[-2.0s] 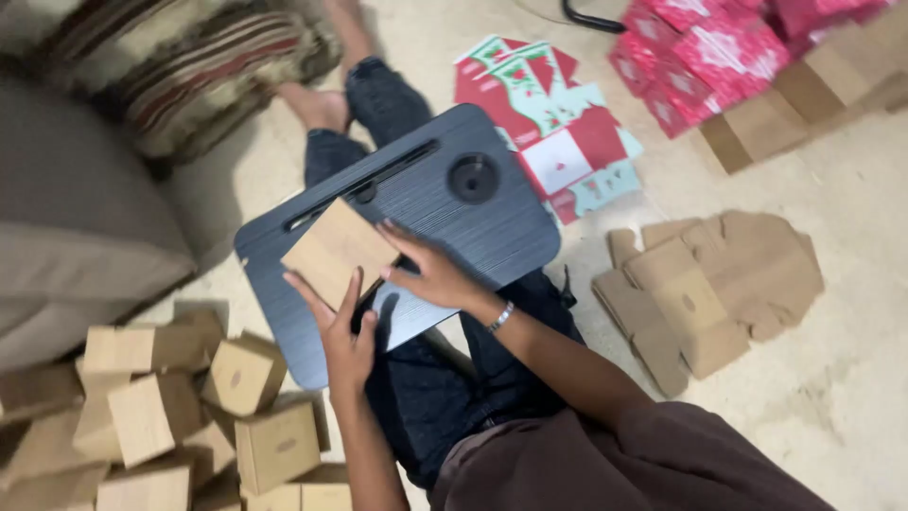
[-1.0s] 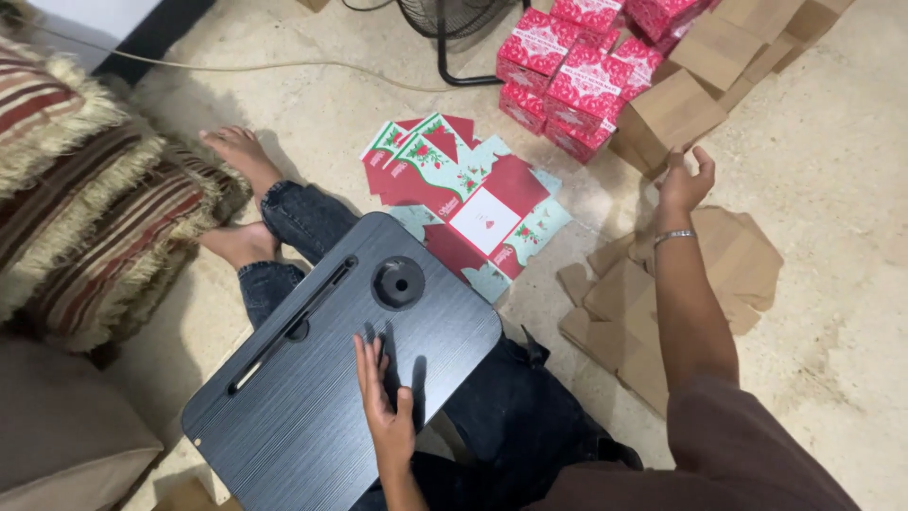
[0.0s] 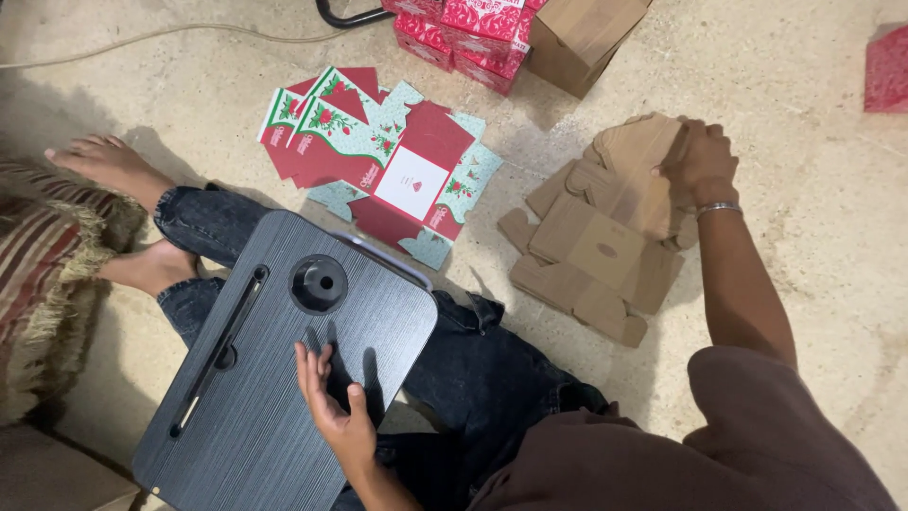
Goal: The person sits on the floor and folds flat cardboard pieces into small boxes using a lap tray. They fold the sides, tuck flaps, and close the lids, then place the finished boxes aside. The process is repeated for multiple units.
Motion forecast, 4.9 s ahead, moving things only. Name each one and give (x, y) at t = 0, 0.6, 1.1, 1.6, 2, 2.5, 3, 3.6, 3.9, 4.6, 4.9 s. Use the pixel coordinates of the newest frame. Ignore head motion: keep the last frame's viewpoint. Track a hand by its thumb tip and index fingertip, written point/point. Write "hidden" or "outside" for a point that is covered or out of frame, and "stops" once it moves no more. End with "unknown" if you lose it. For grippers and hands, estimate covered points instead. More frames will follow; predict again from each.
brown cardboard folding box: (613, 231) (625, 230) (608, 364) (271, 494) (260, 438) (273, 442) (278, 441) (269, 457) (276, 463) (287, 447) (269, 483)
left hand: (353, 384)/(310, 351) (352, 387)/(308, 357) (351, 413)/(310, 384) (247, 466)/(229, 451) (175, 427)/(161, 418) (210, 467)/(198, 435) (251, 456)/(231, 420) (233, 454)/(220, 424) (225, 485)/(225, 464) (329, 481)/(321, 454) (314, 491)/(301, 469)
right hand: (652, 174)/(684, 120) (675, 152)/(697, 160) (660, 174)/(651, 163) (147, 501)/(150, 510) (294, 484)/(247, 465) (285, 473)/(245, 441) (239, 434)/(217, 404) (302, 468)/(294, 461) (322, 456)/(295, 438) (287, 453)/(264, 437) (255, 464)/(255, 438)

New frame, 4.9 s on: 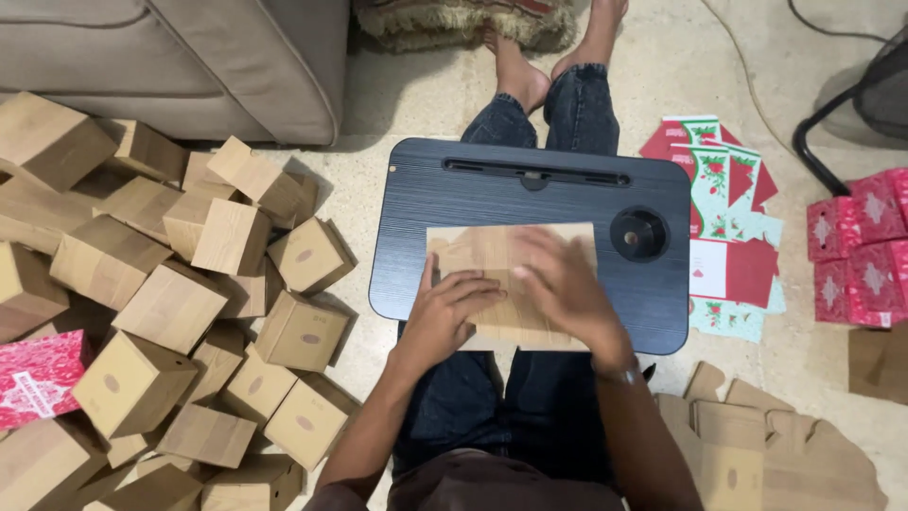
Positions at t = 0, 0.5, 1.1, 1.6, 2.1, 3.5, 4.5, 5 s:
brown cardboard folding box: (511, 284) (524, 277) (532, 235) (519, 233) (518, 226) (486, 264) (469, 273) (472, 276)
left hand: (477, 315)/(501, 299) (458, 274)/(505, 251) (417, 223)/(396, 192) (497, 326)/(509, 309) (477, 313)/(490, 308) (495, 223)/(500, 176) (442, 227)/(453, 196) (398, 244)/(375, 193)
right hand: (515, 264)/(511, 249) (506, 360)/(496, 324) (511, 296)/(510, 295) (525, 302)/(530, 269) (591, 317)/(594, 314) (519, 264)/(595, 210) (472, 262)/(487, 206) (439, 259)/(455, 243)

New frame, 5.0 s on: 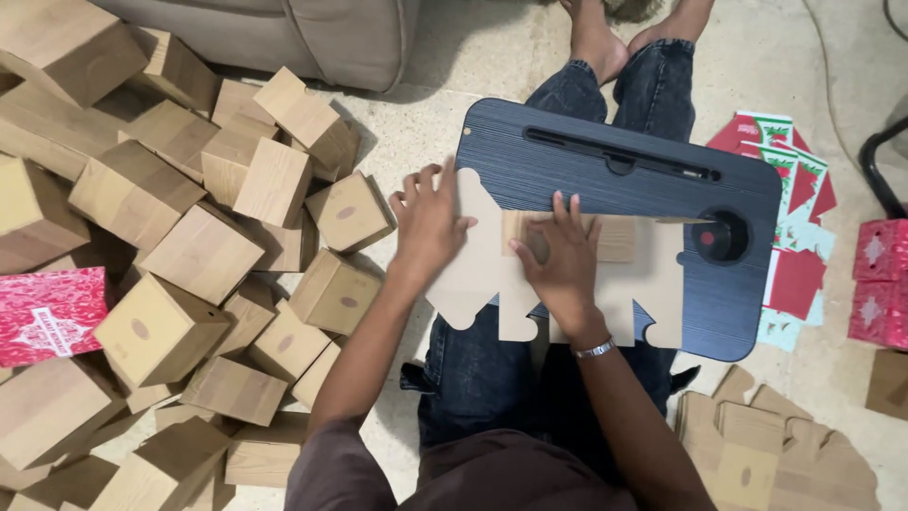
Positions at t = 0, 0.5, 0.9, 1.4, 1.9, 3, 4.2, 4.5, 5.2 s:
brown cardboard folding box: (546, 265) (546, 272) (574, 274) (595, 278) (623, 272) (616, 250) (653, 261) (653, 257) (622, 238)
left hand: (471, 222)/(451, 163) (467, 295)/(463, 247) (491, 301)/(493, 223) (483, 268)/(510, 268) (577, 317)/(521, 268) (549, 275)/(514, 221) (635, 300)/(621, 295) (641, 290)/(625, 293) (577, 277)/(566, 227)
right hand: (511, 243)/(527, 227) (506, 255)/(488, 224) (501, 298)/(525, 225) (525, 289)/(544, 225) (573, 295)/(583, 242) (624, 279)/(666, 216) (744, 318)/(725, 316) (719, 300)/(712, 297) (652, 295)/(650, 301)

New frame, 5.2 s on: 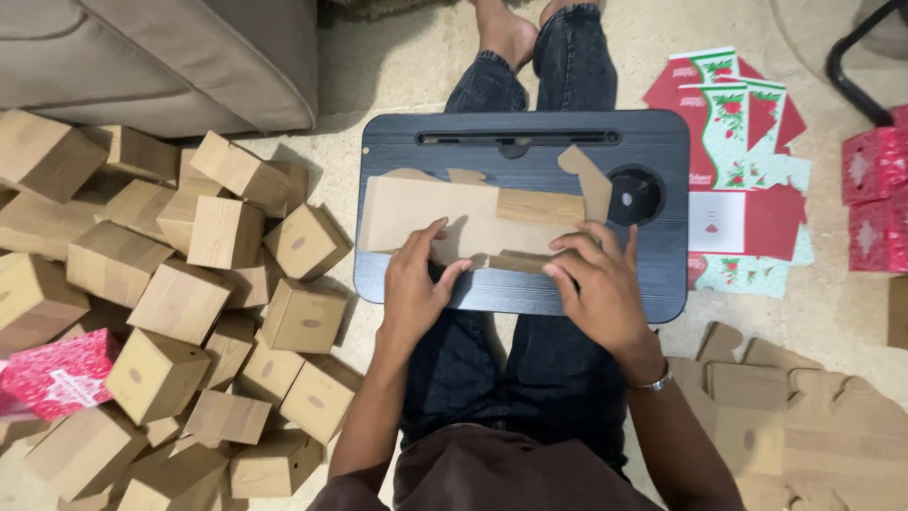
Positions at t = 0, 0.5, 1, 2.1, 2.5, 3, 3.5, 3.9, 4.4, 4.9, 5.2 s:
brown cardboard folding box: (490, 220) (487, 226) (481, 214) (496, 179) (496, 183) (520, 181) (528, 183) (527, 189) (520, 197) (519, 202) (539, 201)
left hand: (470, 264)/(445, 220) (452, 294)/(436, 246) (480, 260)/(488, 261) (402, 232)/(416, 201) (477, 281)/(467, 241) (475, 248)/(488, 230) (485, 244)/(495, 228) (489, 297)/(475, 264) (469, 259)/(469, 254) (469, 280)/(466, 246) (521, 344)/(513, 287)
right hand: (546, 268)/(552, 274) (545, 262)/(551, 275) (531, 273)/(534, 278) (456, 390)/(430, 345) (508, 272)/(494, 257) (514, 232)/(517, 229) (495, 242)/(492, 242) (503, 245)/(495, 237) (502, 255)/(493, 241) (579, 276)/(575, 280) (600, 213)/(673, 158)

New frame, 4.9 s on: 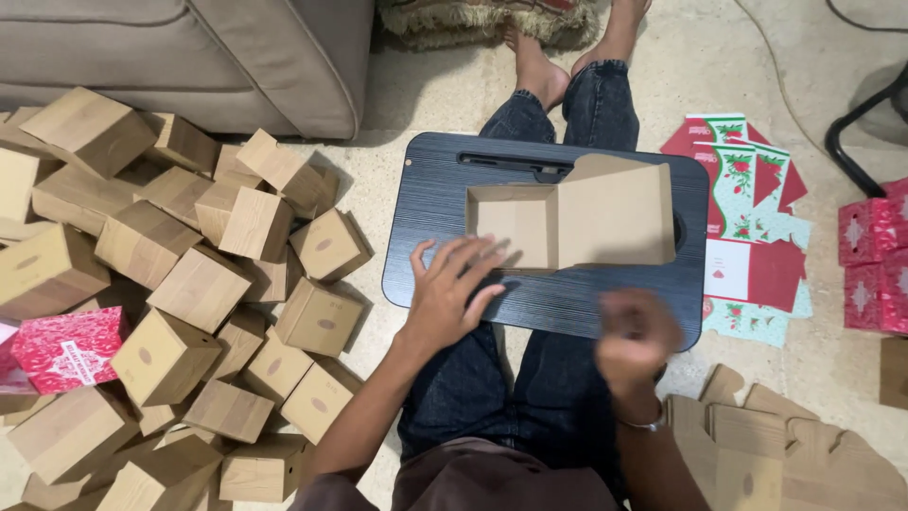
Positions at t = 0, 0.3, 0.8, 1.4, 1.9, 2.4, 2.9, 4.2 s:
brown cardboard folding box: (560, 220) (577, 221) (554, 255) (545, 231) (546, 238) (535, 239) (533, 238) (521, 239)
left hand: (505, 288)/(505, 256) (552, 352)/(546, 298) (545, 191)/(556, 199) (488, 207)/(488, 167) (519, 273)/(497, 203) (513, 256)/(494, 205) (500, 264)/(497, 215) (514, 325)/(513, 240)
right hand: (611, 293)/(606, 297) (633, 238)/(703, 195) (615, 200)/(600, 193) (610, 200)/(612, 182) (587, 218)/(586, 190) (577, 218)/(578, 193) (580, 219)/(576, 194) (552, 300)/(553, 240)

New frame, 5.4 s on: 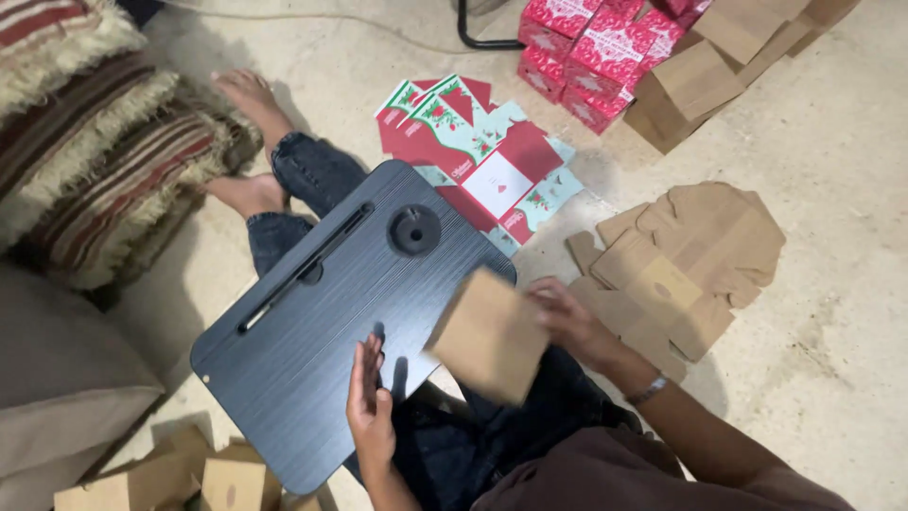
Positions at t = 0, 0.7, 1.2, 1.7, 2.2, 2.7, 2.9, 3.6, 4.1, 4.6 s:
brown cardboard folding box: (490, 338) (675, 119) (715, 79) (719, 97) stops
left hand: (383, 391)/(358, 346) (350, 396)/(341, 361) (340, 400)/(333, 367) (330, 406)/(324, 373) (328, 402)/(323, 368) (343, 399)/(338, 364) (349, 394)/(346, 360) stops
right hand: (538, 319)/(532, 296) (683, 150)/(685, 161) (742, 96)/(732, 105) (696, 231)/(738, 206) (707, 235)/(750, 203) (712, 236)/(765, 206) stops

